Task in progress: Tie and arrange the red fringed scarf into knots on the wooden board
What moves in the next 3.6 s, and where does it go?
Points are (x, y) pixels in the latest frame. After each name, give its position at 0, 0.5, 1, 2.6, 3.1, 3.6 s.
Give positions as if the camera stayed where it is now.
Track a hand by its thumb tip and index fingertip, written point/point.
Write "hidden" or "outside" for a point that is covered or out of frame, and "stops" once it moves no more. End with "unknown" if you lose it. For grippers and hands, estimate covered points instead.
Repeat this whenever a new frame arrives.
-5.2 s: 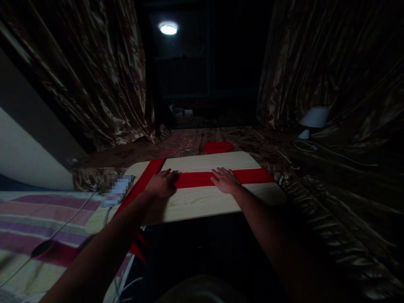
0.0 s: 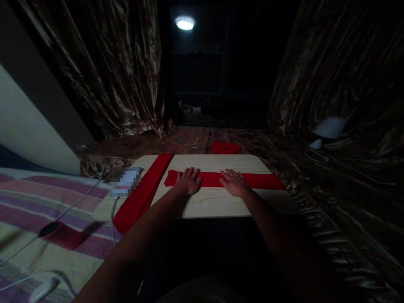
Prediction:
left hand: (202, 177)/(198, 169) (192, 176)/(184, 167) (192, 177)/(185, 168) unknown
right hand: (221, 180)/(222, 172) (221, 179)/(222, 171) (210, 178)/(211, 169) (286, 189)/(278, 185) (286, 187)/(283, 188) unknown

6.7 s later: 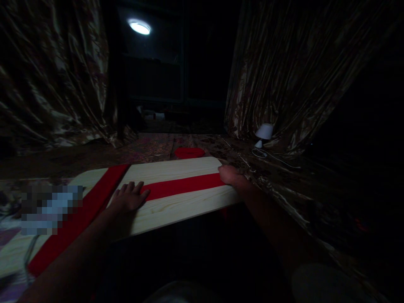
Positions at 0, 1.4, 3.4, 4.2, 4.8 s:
left hand: (148, 194)/(143, 183) (148, 192)/(140, 182) (184, 193)/(187, 192) (188, 195)/(187, 193) (186, 191)/(188, 190)

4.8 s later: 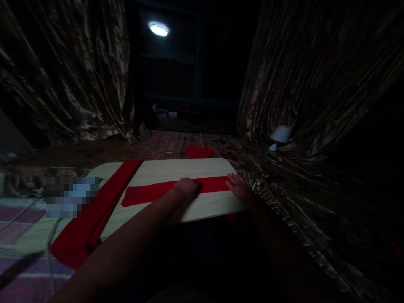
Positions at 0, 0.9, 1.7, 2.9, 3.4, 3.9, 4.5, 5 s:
red fringed scarf: (203, 184) (198, 184) (195, 184) (187, 159) (183, 156) (181, 178) (180, 165) (180, 168)
left hand: (194, 191)/(196, 190) (193, 192)/(196, 186) (197, 187)/(194, 186) (171, 159)/(175, 162) unknown
right hand: (227, 182)/(228, 175) (210, 191)/(210, 182) (203, 186)/(202, 185) (223, 173)/(219, 166) (216, 171)/(213, 158) (213, 180)/(208, 170) (208, 167)/(207, 158) (210, 170)/(207, 161)

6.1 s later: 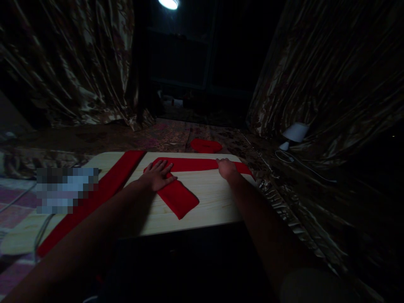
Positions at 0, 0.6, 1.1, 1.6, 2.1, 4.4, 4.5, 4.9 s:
right hand: (222, 164)/(218, 160) (257, 171)/(256, 169) (251, 175)/(252, 174) (232, 173)/(227, 172) (210, 173)/(212, 164) (216, 173)/(213, 169) (214, 174)/(212, 171) (194, 185)/(195, 177)

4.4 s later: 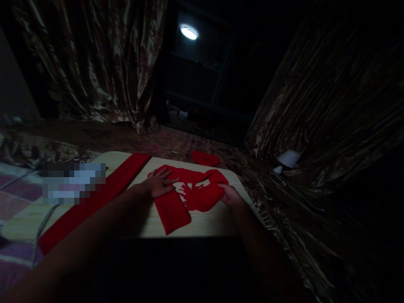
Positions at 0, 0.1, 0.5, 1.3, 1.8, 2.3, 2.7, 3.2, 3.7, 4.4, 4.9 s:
red fringed scarf: (191, 178) (190, 178) (188, 178) (189, 179) (189, 179) (190, 179) (190, 179) (191, 178) (187, 179) (181, 180) (180, 180)
right hand: (215, 186)/(213, 182) (214, 188)/(212, 184) (194, 195)/(196, 188) (214, 194)/(216, 186) (193, 206)/(190, 204) (206, 217)/(188, 199) (214, 235)/(195, 217) (209, 237)/(200, 230) (208, 192)/(209, 189) (166, 214)/(167, 200) (169, 208)/(169, 198)

